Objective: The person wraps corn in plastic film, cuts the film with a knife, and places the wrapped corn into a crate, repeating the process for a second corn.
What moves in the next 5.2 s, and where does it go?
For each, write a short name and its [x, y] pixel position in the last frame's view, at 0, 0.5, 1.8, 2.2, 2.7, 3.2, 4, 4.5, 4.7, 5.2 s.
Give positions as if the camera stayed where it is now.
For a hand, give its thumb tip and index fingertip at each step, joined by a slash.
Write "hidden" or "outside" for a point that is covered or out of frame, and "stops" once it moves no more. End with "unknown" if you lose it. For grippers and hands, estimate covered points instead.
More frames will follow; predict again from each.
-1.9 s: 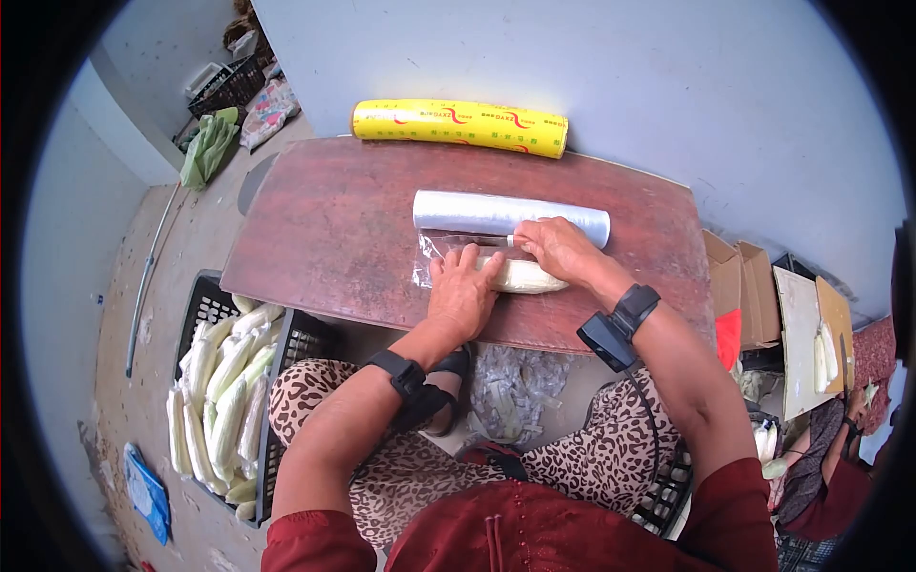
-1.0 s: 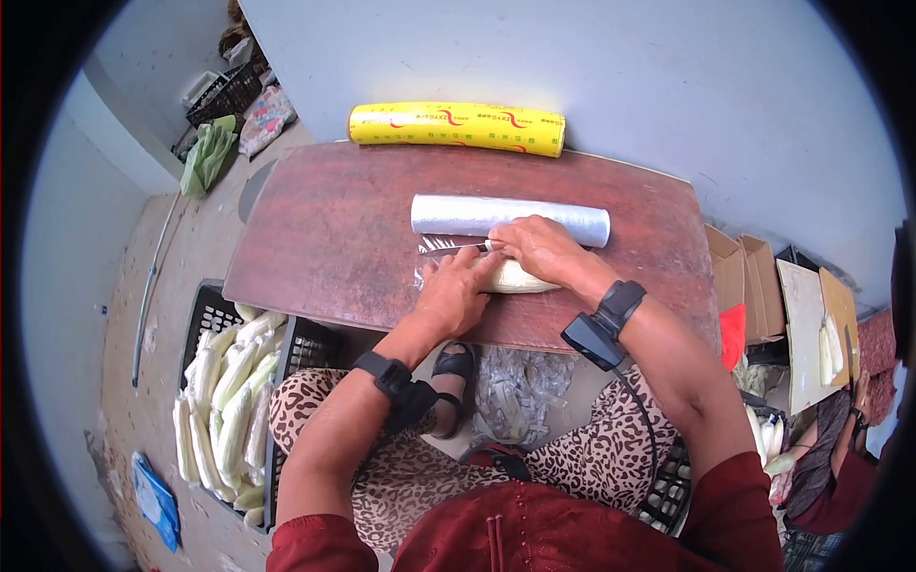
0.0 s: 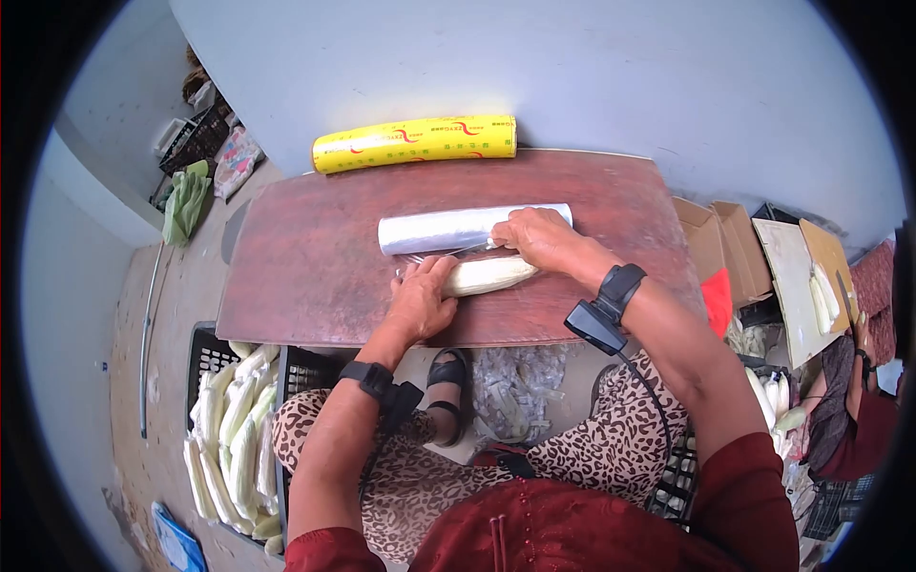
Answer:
ear of corn in plastic film: [475, 276] [474, 279] [486, 267] [491, 275] [486, 293] [485, 298] [489, 314] [486, 313] [484, 310] [483, 303]
knife with reddish handle: [488, 246] [607, 255] [649, 286] stops
left hand: [448, 303]/[455, 265] [444, 301]/[452, 266] [482, 291]/[480, 255] [482, 297]/[482, 266] [481, 308]/[481, 272] [484, 317]/[477, 279] [504, 329]/[487, 308] [498, 336]/[475, 303] [492, 327]/[473, 295] [485, 328]/[476, 291]
right hand: [506, 242]/[506, 244] [625, 252]/[616, 250] [531, 244]/[524, 209] [530, 239]/[520, 209] [530, 240]/[519, 209] [529, 241]/[519, 208] [495, 240]/[485, 204] [504, 299]/[493, 264] [526, 329]/[511, 296] [536, 303]/[528, 290]

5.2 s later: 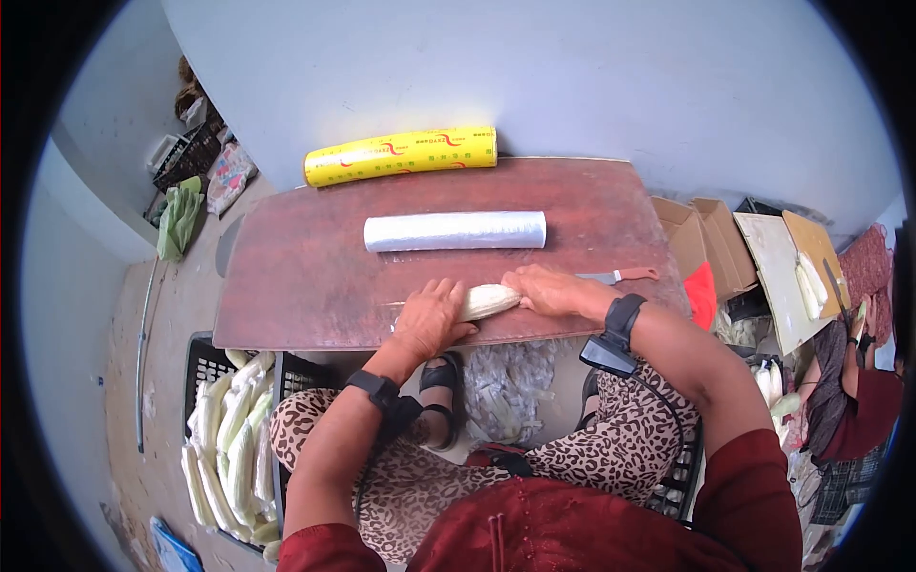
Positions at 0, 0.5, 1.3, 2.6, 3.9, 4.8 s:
ear of corn in plastic film: [469, 303] [484, 282] [522, 266] [535, 280] [522, 270] [531, 272]
left hand: [472, 326]/[462, 291] [487, 312]/[478, 287] [517, 289]/[517, 278] [527, 308]/[523, 285] [519, 308]/[501, 277] [539, 306]/[525, 271]
right hand: [520, 301]/[512, 290] [553, 257]/[547, 258] [599, 199]/[585, 211] [612, 213]/[606, 223] [586, 218]/[586, 224] [589, 216]/[588, 216]

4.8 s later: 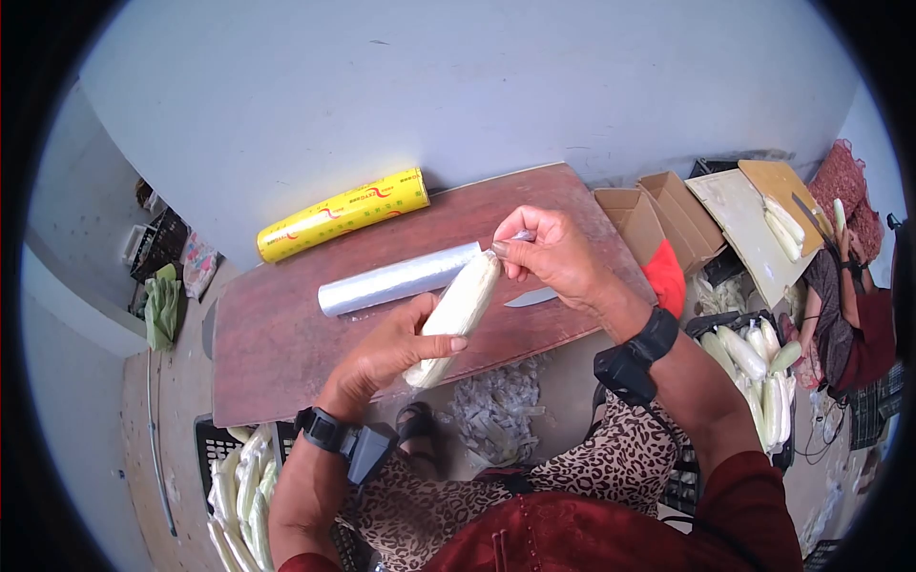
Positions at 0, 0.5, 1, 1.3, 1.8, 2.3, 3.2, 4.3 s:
ear of corn in plastic film: [454, 315] [454, 322] [446, 321] [443, 330] [441, 327] [433, 333] [436, 328] [451, 328]
left hand: [466, 345]/[457, 311] [457, 338]/[469, 308] [454, 326]/[458, 312] [446, 315]/[462, 303] [459, 326]/[463, 308] [440, 313]/[459, 294] [447, 299]/[465, 283] [471, 304]/[474, 284]
right hand: [496, 247]/[497, 245] [492, 251]/[491, 249] [498, 251]/[491, 247] [500, 258]/[491, 253] [496, 264]/[492, 255] [487, 266]/[482, 260] [475, 264]/[467, 256] [494, 268]/[481, 267]

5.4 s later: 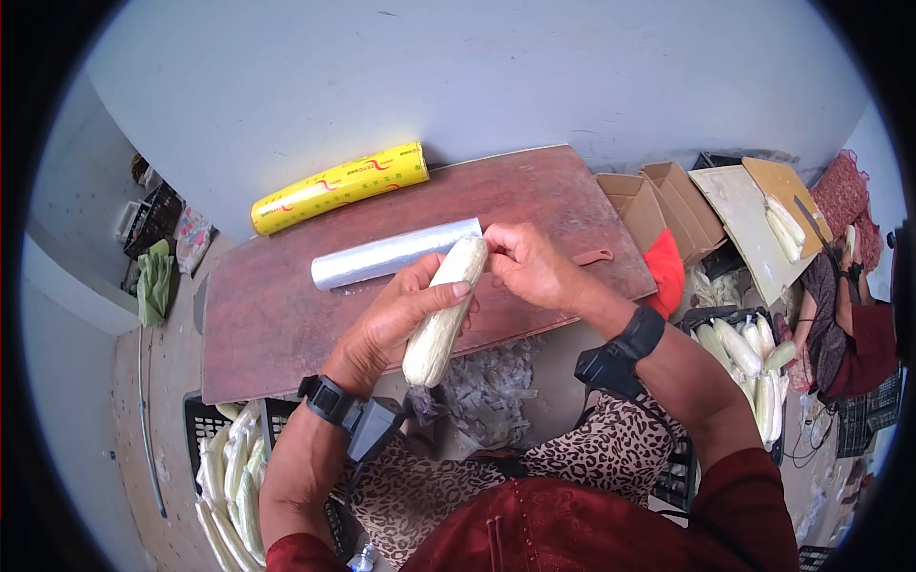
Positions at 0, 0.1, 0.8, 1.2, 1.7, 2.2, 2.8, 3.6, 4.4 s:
left hand: [464, 286]/[472, 268] [465, 285]/[475, 268] [468, 276]/[482, 259] [471, 280]/[479, 263] [469, 283]/[479, 259] [474, 290]/[485, 250] [465, 283]/[459, 253] [488, 315]/[477, 284] [480, 299]/[479, 280]
right hand: [484, 259]/[482, 260] [487, 257]/[483, 258] [495, 239]/[488, 239] [485, 250]/[478, 254] [480, 253]/[472, 269] [478, 271]/[466, 282] [487, 221]/[475, 255] [499, 235]/[492, 229] [488, 237]/[490, 227]

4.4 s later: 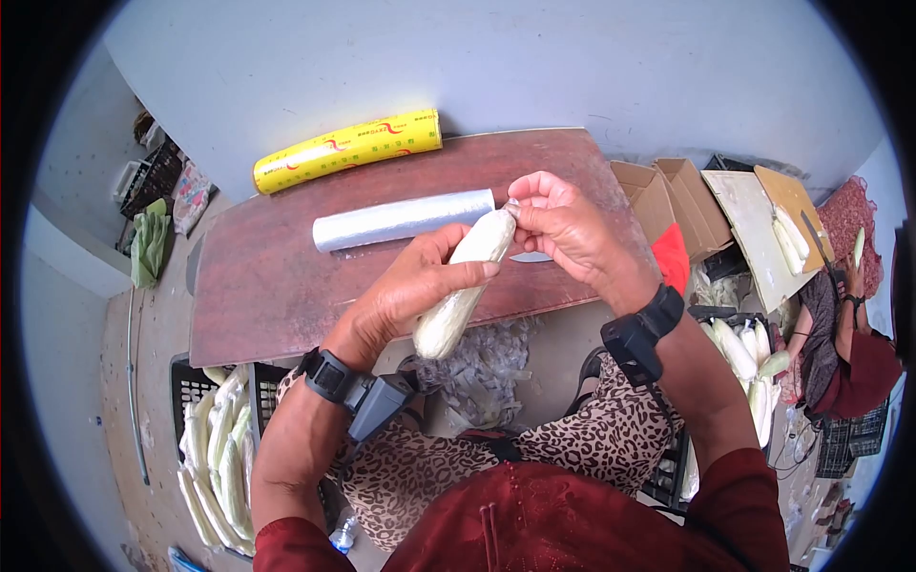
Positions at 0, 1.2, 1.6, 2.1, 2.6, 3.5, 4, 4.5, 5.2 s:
ear of corn in plastic film: [465, 283] [434, 246] [434, 240] [434, 241] [431, 239] [431, 245] [430, 247] [430, 244] [416, 237]
left hand: [499, 266]/[495, 248] [440, 200]/[452, 210] [430, 195]/[436, 203] [431, 197]/[434, 207] [422, 198]/[429, 204] [426, 202]/[431, 209] [428, 205]/[434, 211] [427, 201]/[433, 209] [409, 193]/[410, 201]
right hand: [509, 205]/[510, 196] [465, 246]/[460, 241] [445, 269]/[441, 233] [438, 285]/[438, 240] [432, 292]/[427, 253] [431, 302]/[424, 257] [431, 307]/[425, 256] [428, 305]/[424, 253] [425, 319]/[428, 244]

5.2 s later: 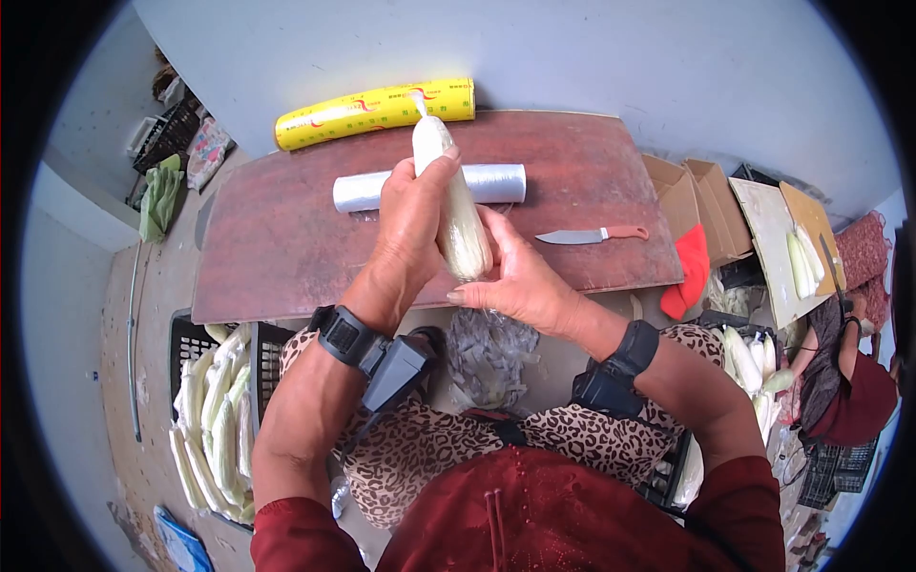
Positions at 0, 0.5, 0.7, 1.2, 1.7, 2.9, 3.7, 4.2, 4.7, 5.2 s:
ear of corn in plastic film: [452, 200] [426, 184] [415, 162] [420, 131] [455, 186] [520, 263] [496, 283] [502, 299] [515, 292] [556, 304]
left hand: [452, 153]/[449, 162] [400, 132]/[409, 137] [366, 121]/[392, 114] [347, 110]/[396, 88] [435, 135]/[523, 163] [532, 231]/[539, 235] [512, 243]/[530, 247] [524, 257]/[540, 266] [535, 284]/[536, 254] [543, 283]/[549, 239]
right hand: [454, 287]/[463, 209] [469, 256]/[459, 220] [476, 224]/[464, 184] [523, 173]/[497, 154] [542, 164]/[524, 162] [567, 191]/[560, 184] [605, 153]/[598, 150] [564, 244]/[548, 229] [571, 222]/[564, 218] [557, 230]/[558, 221]

